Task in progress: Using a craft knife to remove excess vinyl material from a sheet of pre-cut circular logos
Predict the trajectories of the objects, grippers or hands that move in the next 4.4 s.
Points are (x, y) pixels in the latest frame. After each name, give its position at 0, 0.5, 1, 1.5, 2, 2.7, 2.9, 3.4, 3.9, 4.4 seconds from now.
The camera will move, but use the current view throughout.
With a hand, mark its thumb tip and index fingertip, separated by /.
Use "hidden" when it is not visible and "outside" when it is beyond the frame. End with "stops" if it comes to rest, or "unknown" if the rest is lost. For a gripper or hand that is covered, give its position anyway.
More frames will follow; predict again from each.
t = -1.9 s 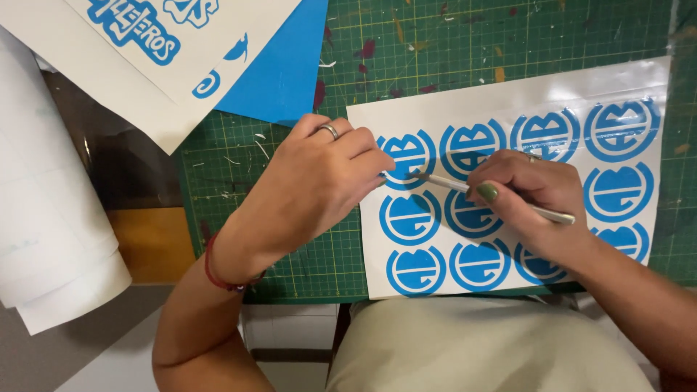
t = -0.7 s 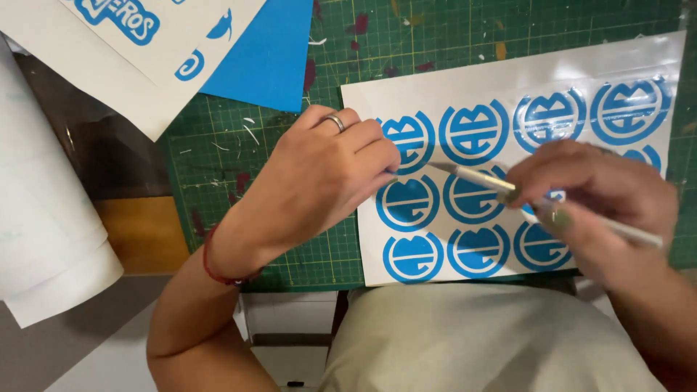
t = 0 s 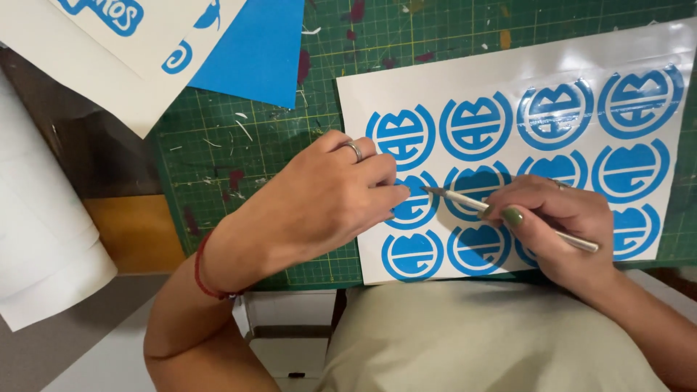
silver craft knife: (510, 218) (506, 218) (515, 217) (496, 214) (490, 214) (485, 218) (489, 217) (479, 217) (500, 227) (495, 227)
small blue vinyl scraps: hidden hidden (409, 199) (394, 179) (395, 177) (396, 175) (396, 177) (397, 176) (405, 196) (384, 198)
left hand: (392, 198)/(380, 199) (392, 204)/(402, 189) (406, 207)/(419, 189) (386, 173)/(380, 175) (379, 170)/(380, 179) (393, 174)/(387, 174) (391, 176)/(387, 174) (396, 172)/(392, 171) (401, 187)/(391, 193) (379, 183)/(365, 200)
right hand: (508, 209)/(488, 214) (502, 211)/(485, 212) (521, 212)/(500, 216) (502, 209)/(478, 211) (489, 213)/(472, 212) (490, 217)/(469, 216) (489, 215)/(469, 214) (475, 220)/(458, 218) (504, 230)/(487, 230) (494, 220)/(479, 227)

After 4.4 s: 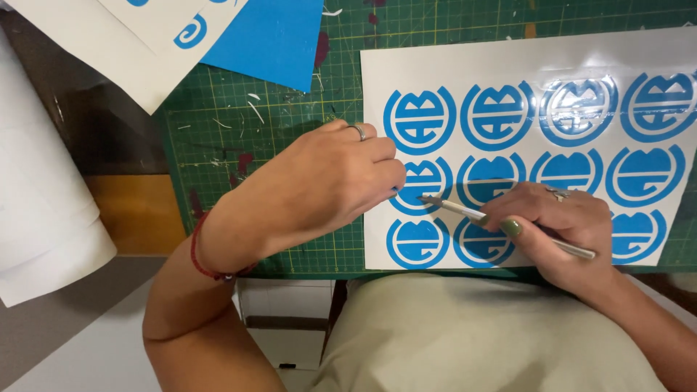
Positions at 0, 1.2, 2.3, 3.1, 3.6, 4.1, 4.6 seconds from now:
silver craft knife: (506, 225) (509, 221) (515, 215) (608, 210) (598, 223) stops
small blue vinyl scraps: (395, 191) hidden hidden (457, 184) (550, 232) (566, 264) (557, 260)
left hand: (391, 176)/(376, 192) (386, 177)/(390, 185) (405, 166)/(418, 178) (449, 182)/(464, 171) (542, 239)/(573, 226) (554, 264)/(583, 259) (556, 261)/(568, 255)
right hand: (506, 218)/(489, 225) (513, 209)/(494, 219) (528, 214)/(507, 217) (614, 200)/(597, 196) (558, 252)/(605, 238) (556, 255)/(609, 242) (550, 255)/(606, 239)

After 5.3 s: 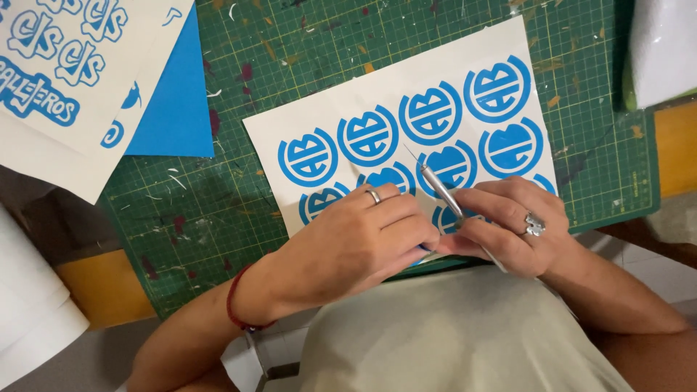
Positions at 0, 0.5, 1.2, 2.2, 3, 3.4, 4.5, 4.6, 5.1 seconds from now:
silver craft knife: (454, 207) (472, 208) (463, 202) (482, 206) (472, 198) (480, 213) (472, 210) (473, 210) (467, 213)
small blue vinyl scraps: (426, 248) (357, 201) hidden (373, 191) (366, 183) (388, 207) hidden hidden (365, 205)
left hand: (429, 248)/(427, 241) (364, 206)/(366, 196) (355, 191)/(361, 189) (377, 186)/(374, 182) (377, 189)/(387, 178) (385, 196)/(386, 195) (349, 197)/(356, 208) (350, 198)/(359, 206) (368, 215)/(379, 201)
right hand: (434, 242)/(466, 221) (475, 206)/(467, 209) (466, 191)/(457, 196) (491, 191)/(479, 208) (476, 184)/(459, 197) (490, 199)/(476, 211) (474, 192)/(467, 210) (475, 191)/(468, 210) (463, 198)/(456, 211)

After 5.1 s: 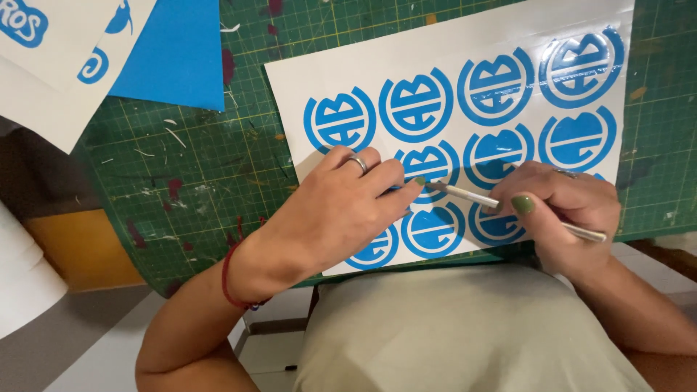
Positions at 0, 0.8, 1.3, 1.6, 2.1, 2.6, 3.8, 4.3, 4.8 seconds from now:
silver craft knife: (514, 209) (536, 182) (518, 175) (488, 232) (482, 229) (481, 228) (478, 231) (475, 231) (499, 256)
white sheet of blue circular AB logos: (461, 142) (461, 142) (468, 126) stops
small blue vinyl scraps: (396, 187) (397, 181) (354, 197) (351, 185) (357, 210) hidden hidden hidden hidden
left hand: (398, 199)/(413, 184) (402, 168)/(394, 169) (355, 200)/(349, 194) (357, 183)/(349, 187) (351, 201)/(343, 201) (330, 188)/(342, 206) (341, 185)/(343, 190) (359, 184)/(370, 195) (347, 198)/(352, 206)
right hand: (514, 193)/(499, 206) (558, 179)/(534, 181) (533, 187)/(516, 176) (500, 238)/(476, 231) (484, 217)/(476, 229) (487, 215)/(482, 228) (479, 224)/(477, 233) (477, 225)/(472, 235) (514, 256)/(506, 259)

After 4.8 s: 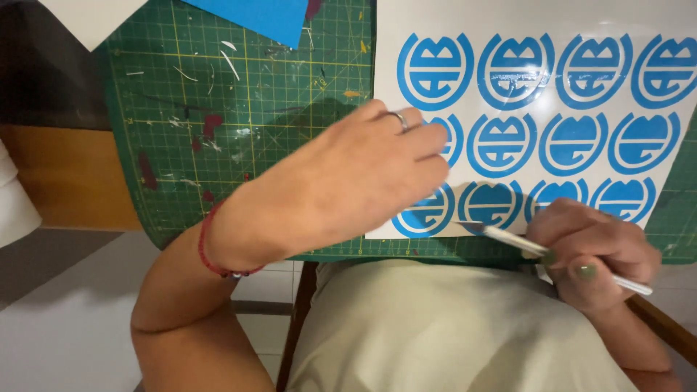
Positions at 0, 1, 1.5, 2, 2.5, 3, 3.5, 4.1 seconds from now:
silver craft knife: (553, 256) (506, 229) (518, 228) (513, 234) (511, 235) (523, 232) (638, 200) (565, 231)
left hand: (406, 172)/(411, 181) (409, 170)/(403, 180) (408, 177)/(405, 193) (406, 192)/(390, 196) (403, 184)/(405, 193) (421, 187)/(409, 203) (438, 190)/(423, 197) (439, 191)/(429, 190)
right hand: (577, 257)/(554, 260) (504, 222)/(497, 230) (531, 226)/(511, 235) (513, 225)/(499, 236) (507, 225)/(500, 239) (534, 224)/(516, 236) (673, 191)/(637, 201) (574, 218)/(549, 230)

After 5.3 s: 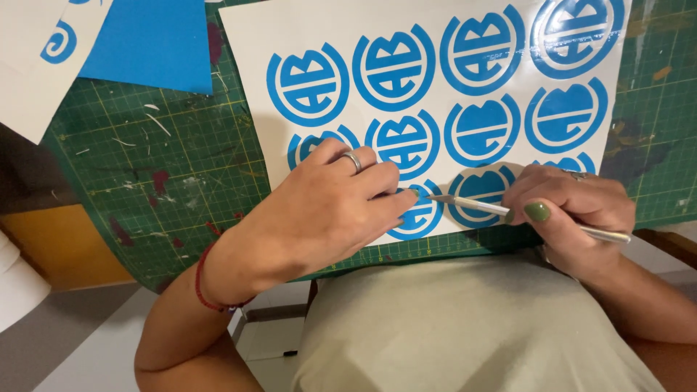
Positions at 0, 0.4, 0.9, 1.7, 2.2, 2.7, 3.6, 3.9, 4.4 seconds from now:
silver craft knife: (528, 216) (520, 219) (527, 219) (504, 217) (496, 217) (496, 218) (503, 219) (495, 218) (508, 218)
small blue vinyl scraps: (390, 194) (392, 196) (421, 203) hidden hidden hidden (388, 207) (396, 199) hidden
left hand: (390, 198)/(397, 198) (387, 196)/(405, 194) (419, 199)/(418, 190) (353, 173)/(351, 202) (357, 193)/(361, 206) (363, 204)/(374, 209) (369, 179)/(356, 203) (373, 168)/(371, 190) (385, 184)/(385, 198)
right hand: (527, 202)/(513, 216) (511, 208)/(504, 224) (540, 213)/(518, 222) (503, 202)/(492, 213) (492, 208)/(486, 216) (494, 211)/(486, 221) (506, 208)/(491, 219) (490, 210)/(481, 219) (519, 206)/(500, 218)

